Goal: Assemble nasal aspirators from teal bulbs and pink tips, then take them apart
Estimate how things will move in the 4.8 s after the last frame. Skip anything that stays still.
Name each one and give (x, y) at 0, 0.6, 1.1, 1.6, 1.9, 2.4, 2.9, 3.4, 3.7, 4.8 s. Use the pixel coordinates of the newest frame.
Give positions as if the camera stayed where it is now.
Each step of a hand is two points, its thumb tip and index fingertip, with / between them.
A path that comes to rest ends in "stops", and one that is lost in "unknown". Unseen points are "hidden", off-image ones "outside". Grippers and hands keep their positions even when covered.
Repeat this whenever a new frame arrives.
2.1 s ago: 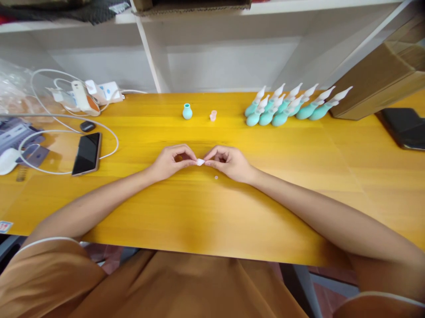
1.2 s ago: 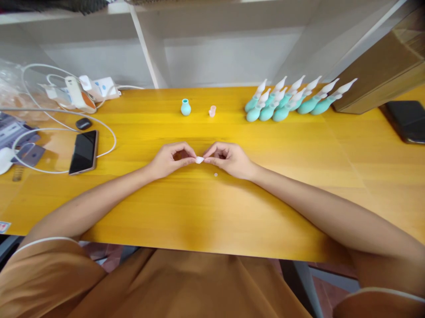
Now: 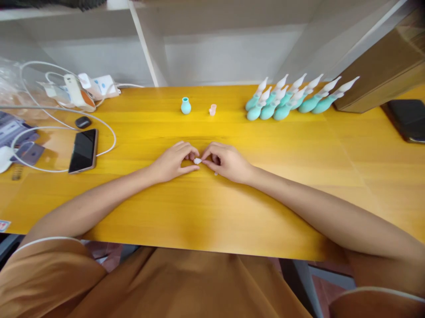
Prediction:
translucent pink connector tube: (212, 110) (211, 110) (200, 134) (193, 165) (194, 166) (197, 168) (200, 174) (201, 174) (202, 174) (200, 170)
tiny white valve cap: (216, 174) (216, 174) (216, 174) (216, 174) (216, 174) (212, 173) (207, 172) (206, 173) (206, 172) (203, 166)
left hand: (199, 167)/(197, 160) (193, 156)/(191, 156) (196, 159)/(193, 146) (195, 171)/(192, 166) (194, 169)/(191, 164) (194, 171)/(196, 166) (199, 176)/(200, 172) (200, 178)/(201, 173) (200, 178)/(202, 173) (198, 173)/(198, 170)
right hand: (202, 161)/(202, 162) (212, 116)/(211, 106) (193, 138)/(200, 131) (191, 169)/(197, 159) (218, 153)/(221, 162) (215, 172)/(215, 172) (207, 172)/(205, 171) (207, 175)/(205, 172) (207, 174)/(205, 172) (209, 168)/(201, 163)

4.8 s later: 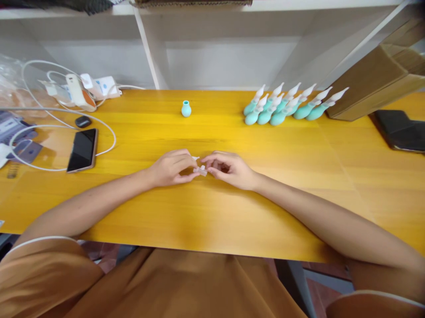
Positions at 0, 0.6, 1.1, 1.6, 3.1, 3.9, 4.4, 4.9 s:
white pointed nozzle tip: (195, 158) (195, 158) (195, 158) (195, 158) (192, 158) (200, 163) stops
translucent pink connector tube: (201, 171) (201, 171) (201, 171) (202, 171) (207, 177) (211, 165) stops
tiny white valve cap: (203, 168) (203, 166) (203, 166) (203, 166) (202, 178) hidden hidden hidden
left hand: (198, 174)/(198, 171) (198, 175)/(197, 169) (198, 176)/(197, 171) (198, 176)/(196, 171) (190, 161)/(195, 160) (201, 167)/(192, 164) stops
right hand: (208, 170)/(201, 165) (206, 177)/(204, 167) (206, 176)/(203, 169) (205, 179)/(201, 164) (205, 184)/(204, 180) (206, 173)/(209, 167) stops

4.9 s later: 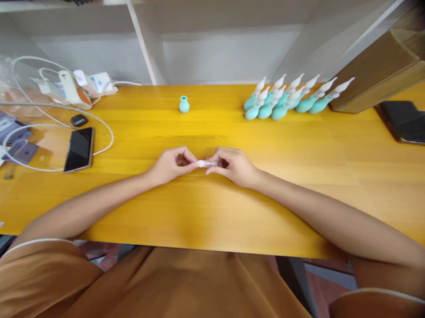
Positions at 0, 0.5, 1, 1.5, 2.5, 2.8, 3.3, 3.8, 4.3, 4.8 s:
left hand: (200, 166)/(193, 164) (200, 169)/(192, 166) (200, 171)/(193, 171) (200, 172)/(194, 171) (200, 173)/(194, 174) (200, 173)/(199, 167) (202, 172)/(199, 167) (201, 175)/(199, 169) (206, 175)/(200, 167) (177, 116)/(180, 115)
right hand: (204, 174)/(210, 166) (205, 176)/(209, 167) (205, 178)/(209, 168) (205, 178)/(210, 169) (205, 180)/(208, 171) (205, 179)/(209, 170) (203, 179)/(203, 167) (201, 184)/(202, 168) (198, 170)/(202, 165) (195, 170)/(198, 162)

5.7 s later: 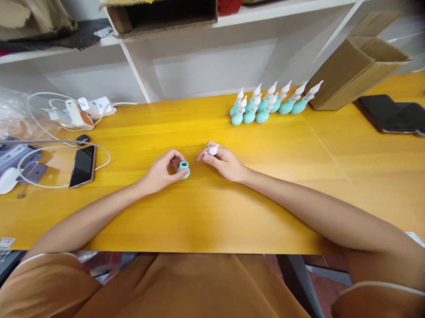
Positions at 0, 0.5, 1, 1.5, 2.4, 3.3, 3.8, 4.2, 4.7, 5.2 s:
white pointed nozzle tip: (212, 151) (213, 160) (212, 163) (211, 165) (210, 172) (211, 179) (211, 169) (211, 170) (210, 173) (209, 173)
translucent pink connector tube: hidden (204, 163) (202, 167) (202, 167) (202, 172) (207, 185) (203, 173) (205, 173) (205, 176) (201, 174)
tiny white valve cap: hidden (205, 163) (205, 165) (204, 167) hidden hidden (209, 175) (208, 176) (208, 178) (204, 177)
teal rubber bulb: (184, 170) (189, 174) (186, 171) (185, 170) (187, 173) (192, 186) (188, 177) (191, 180) (191, 180) (186, 177)
left hand: (188, 170)/(184, 162) (196, 182)/(193, 172) (195, 178)/(191, 169) (195, 176)/(191, 168) (190, 179)/(191, 168) (195, 189)/(200, 185) (190, 181)/(195, 173) (191, 182)/(200, 173) (193, 183)/(198, 174) (195, 177)/(193, 172)
right hand: (203, 157)/(197, 161) (197, 170)/(195, 162) (198, 177)/(198, 167) (197, 177)/(199, 169) (196, 182)/(207, 177) (198, 177)/(207, 180) (204, 165)/(208, 167) (207, 164)/(212, 166) (206, 166)/(212, 170) (207, 167)/(214, 171)

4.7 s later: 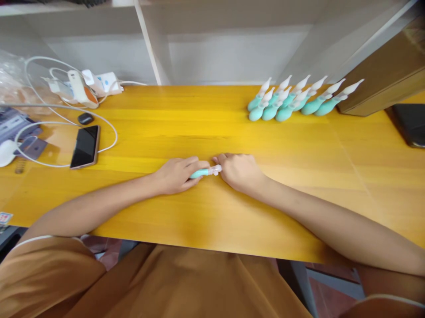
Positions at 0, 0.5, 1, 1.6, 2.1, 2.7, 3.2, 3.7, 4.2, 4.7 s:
white pointed nozzle tip: (218, 168) (217, 168) (215, 171) (216, 174) (215, 179) hidden hidden hidden hidden hidden
translucent pink connector tube: (212, 170) (210, 168) (208, 169) (210, 171) (210, 177) (209, 178) (210, 179) (210, 179) (210, 178) (211, 176)
tiny white valve cap: (216, 173) (212, 172) (210, 172) (210, 175) (210, 180) (209, 182) (209, 182) (209, 182) (209, 182) (210, 179)
left hand: (200, 176)/(206, 168) (203, 171)/(202, 165) (201, 170)/(202, 164) (205, 176)/(201, 162) (205, 183)/(202, 171) (204, 183)/(203, 174) (206, 183)/(202, 175) (206, 183)/(203, 174) (206, 185)/(203, 173) (200, 179)/(205, 170)
right hand: (216, 160)/(220, 164) (216, 162)/(222, 166) (211, 166)/(217, 169) (210, 172)/(216, 171) stops

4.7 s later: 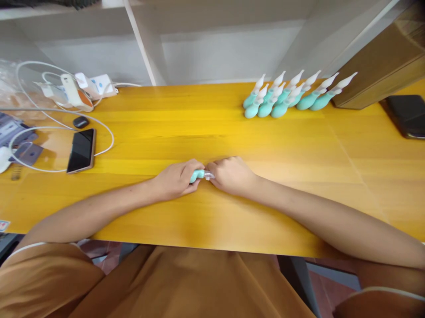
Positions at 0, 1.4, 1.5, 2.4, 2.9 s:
white pointed nozzle tip: hidden hidden (320, 80) (317, 85) (306, 90)
translucent pink connector tube: (209, 175) (300, 100) (310, 92) (309, 93) (299, 98)
teal rubber bulb: (197, 175) (285, 116) (294, 110) (298, 104) (290, 108)
left hand: (197, 179)/(202, 170) (194, 176)/(203, 157) (194, 175)/(204, 158) (194, 177)/(206, 166) (195, 178)/(207, 167)

